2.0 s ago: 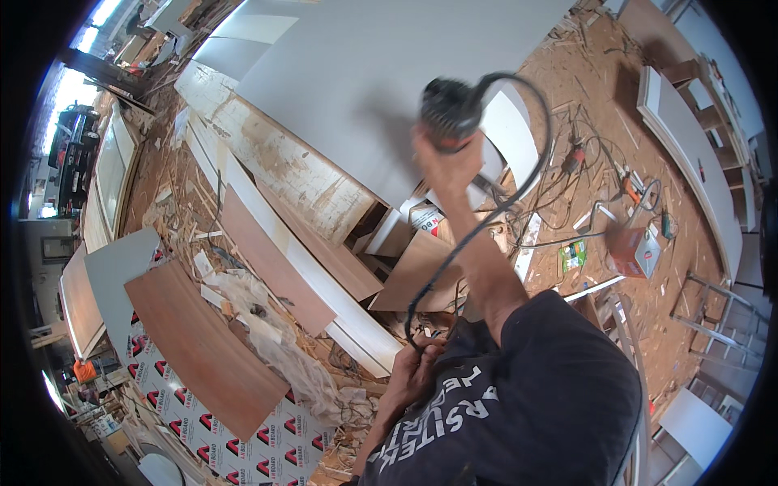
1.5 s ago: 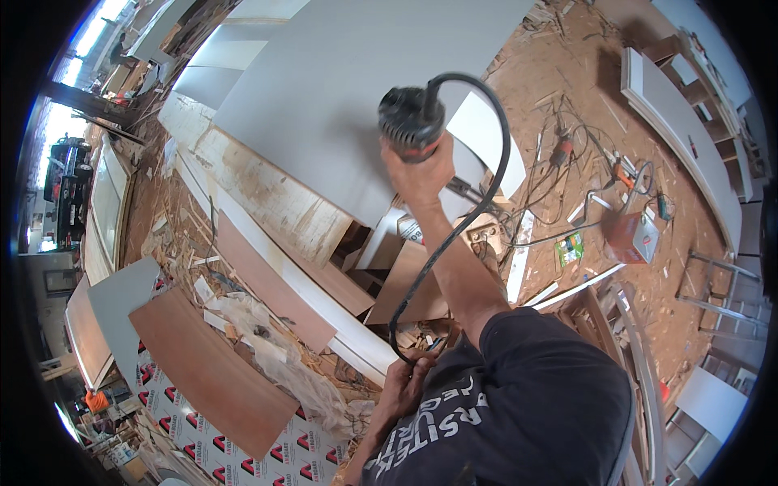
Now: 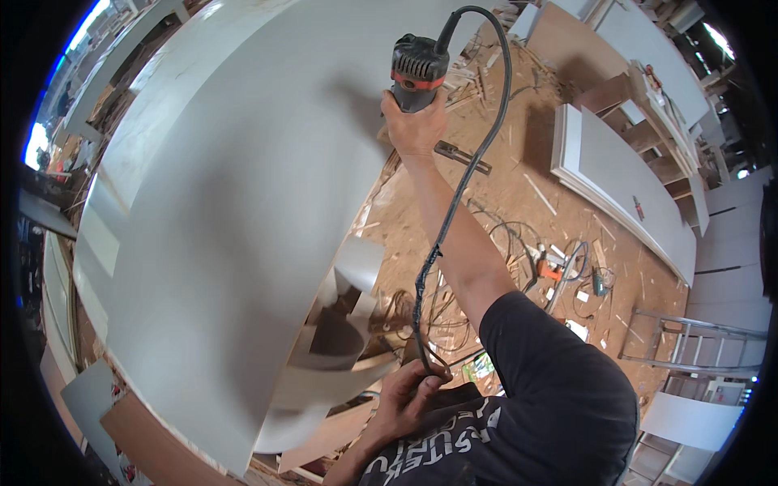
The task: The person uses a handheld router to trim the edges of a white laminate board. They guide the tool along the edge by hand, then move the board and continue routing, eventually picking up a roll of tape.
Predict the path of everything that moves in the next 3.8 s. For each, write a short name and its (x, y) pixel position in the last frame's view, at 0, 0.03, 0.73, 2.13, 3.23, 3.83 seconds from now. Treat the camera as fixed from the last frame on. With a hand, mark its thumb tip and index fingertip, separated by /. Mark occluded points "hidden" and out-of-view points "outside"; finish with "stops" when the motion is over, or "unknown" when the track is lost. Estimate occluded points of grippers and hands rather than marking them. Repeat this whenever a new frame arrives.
corded handheld router: (417, 75) (423, 69) (473, 19) outside outside outside
left hand: (436, 379)/(444, 373) (440, 366)/(447, 361) (475, 196)/(476, 197) (524, 14)/(525, 16) outside outside
right hand: (387, 95)/(419, 84) (393, 90)/(425, 81) (452, 26)/(474, 24) outside outside outside

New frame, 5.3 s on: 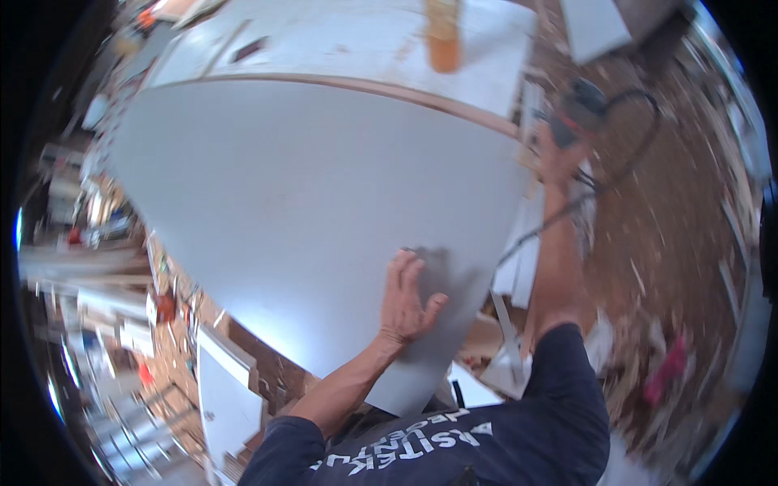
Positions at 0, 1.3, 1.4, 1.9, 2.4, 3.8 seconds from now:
corded handheld router: (574, 115) (277, 464) (276, 456) (213, 373) (157, 310) (165, 239)
left hand: (445, 293)/(420, 261) (269, 475)/(244, 454) (267, 463)/(249, 440) (200, 370)/(203, 357) (154, 313)/(157, 306) (153, 264)/(158, 265)
right hand: (540, 128)/(564, 119) (303, 454)/(303, 442) (299, 449)/(298, 440) (244, 381)/(238, 356) (184, 320)/(176, 292) (171, 247)/(175, 236)

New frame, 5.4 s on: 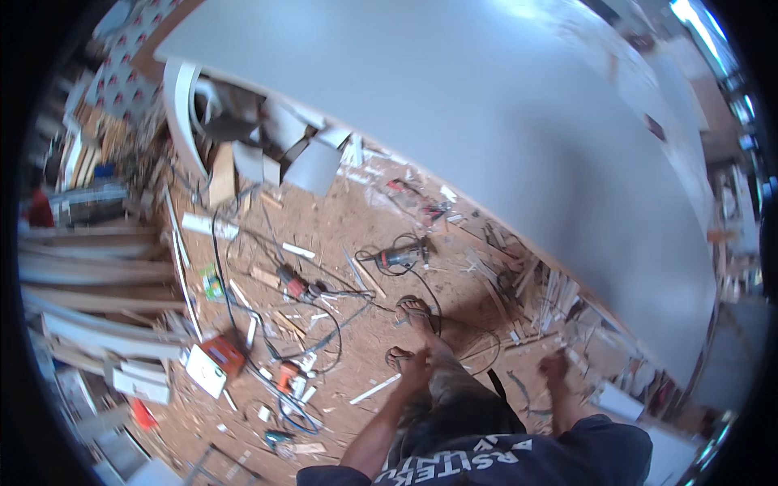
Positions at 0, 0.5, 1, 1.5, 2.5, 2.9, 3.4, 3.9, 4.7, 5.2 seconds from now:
large white laminate board: (498, 122) (590, 190) (580, 190) (576, 239) (549, 361) (550, 406) (504, 384) (464, 341) (340, 473) (235, 468)
left hand: (439, 363)/(430, 347) (471, 177)/(467, 186) (445, 180)/(440, 185) (351, 103)/(351, 116) (442, 343)/(438, 351) (452, 363)/(451, 358) (402, 376)/(398, 368) (274, 409)/(280, 409) (243, 479)/(247, 473) (181, 449)/(185, 438)
right hand: (560, 348)/(550, 351) (621, 318)/(615, 313) (600, 335)/(594, 327) (535, 348)/(528, 340) (468, 428)/(469, 418) outside outside outside outside outside

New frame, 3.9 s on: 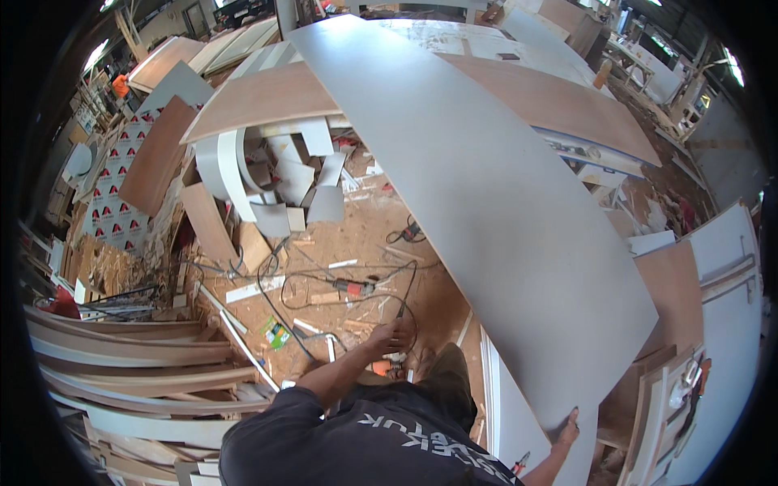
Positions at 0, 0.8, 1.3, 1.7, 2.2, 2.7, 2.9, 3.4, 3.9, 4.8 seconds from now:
large white laminate board: (486, 200) (476, 283) (394, 304) (331, 300) (245, 278) (223, 238) (232, 214) (247, 174) (255, 157) (247, 140)
left hand: (398, 317)/(403, 331) (402, 445)/(404, 443) (317, 452)/(318, 445) (237, 405)/(234, 401) (238, 419)/(245, 416) (187, 350)/(196, 353) (174, 333)/(185, 335) (150, 312)/(160, 316) (147, 268)/(154, 274) (148, 237)/(155, 243)
right hand: (577, 410)/(567, 417) (482, 447)/(472, 446) (499, 450)/(523, 438) (432, 434)/(449, 431) (276, 396)/(282, 390) (242, 319)/(246, 321) (287, 249)/(290, 257) (291, 180)/(293, 185) (260, 188)/(264, 187) (280, 157)/(284, 163)

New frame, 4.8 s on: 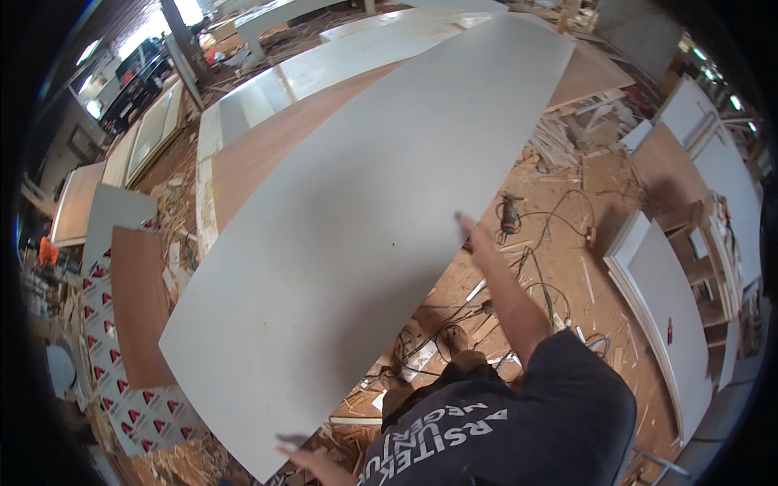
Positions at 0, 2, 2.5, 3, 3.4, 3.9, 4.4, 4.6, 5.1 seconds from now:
corded handheld router: (509, 215) (509, 215) (509, 215) (509, 215) (509, 215) (509, 215) (512, 211) (504, 218) (533, 203)
large white laminate board: (359, 219) (446, 128) (417, 134) (400, 107) (401, 135) stops
left hand: (281, 439)/(287, 435) (300, 287)/(304, 288) (308, 228)/(312, 228) (294, 224)/(295, 234) (441, 142)/(437, 140) (522, 111)/(513, 95) (522, 98)/(514, 79) (526, 93)/(516, 77) (518, 85)/(503, 74)
right hand: (460, 216)/(456, 221) (519, 154)/(519, 161) (526, 162)/(523, 166) (481, 402)/(487, 410) (510, 269)/(509, 275) (524, 262)/(526, 270) (502, 220)/(511, 227) (495, 222)/(505, 231) (529, 205)/(522, 209)

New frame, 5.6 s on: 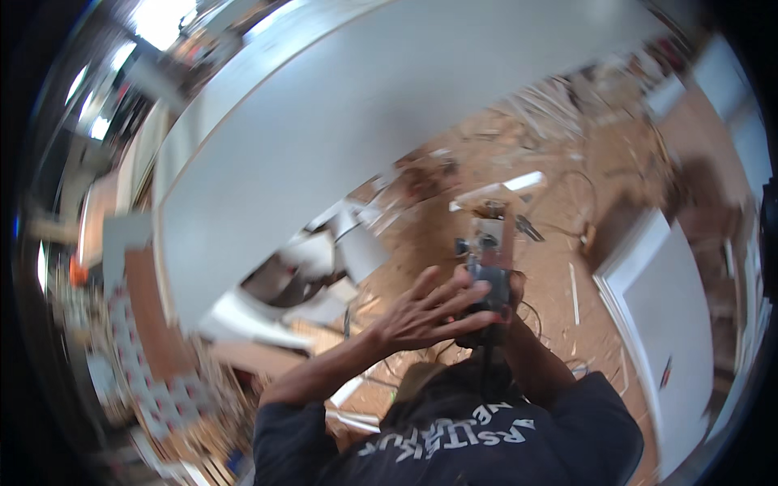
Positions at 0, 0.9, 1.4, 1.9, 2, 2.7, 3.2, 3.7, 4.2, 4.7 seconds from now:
corded handheld router: (487, 286) (198, 394) (171, 374) (172, 362) (171, 359) (186, 342) (182, 338) (171, 346) (173, 338) (181, 324)
left hand: (451, 325)/(482, 316) (209, 412)/(189, 380) (153, 376)/(156, 357) (154, 303)/(164, 286) (170, 277)/(175, 260) (196, 274)/(190, 256) stops
right hand: (507, 283)/(455, 282) (231, 413)/(217, 385) (210, 383)/(207, 357) (181, 360)/(185, 348) (178, 354)/(183, 345) (190, 335)/(197, 327) (186, 334)/(193, 323) (180, 339)/(186, 334) (183, 327)/(183, 324) (191, 313)/(189, 316)

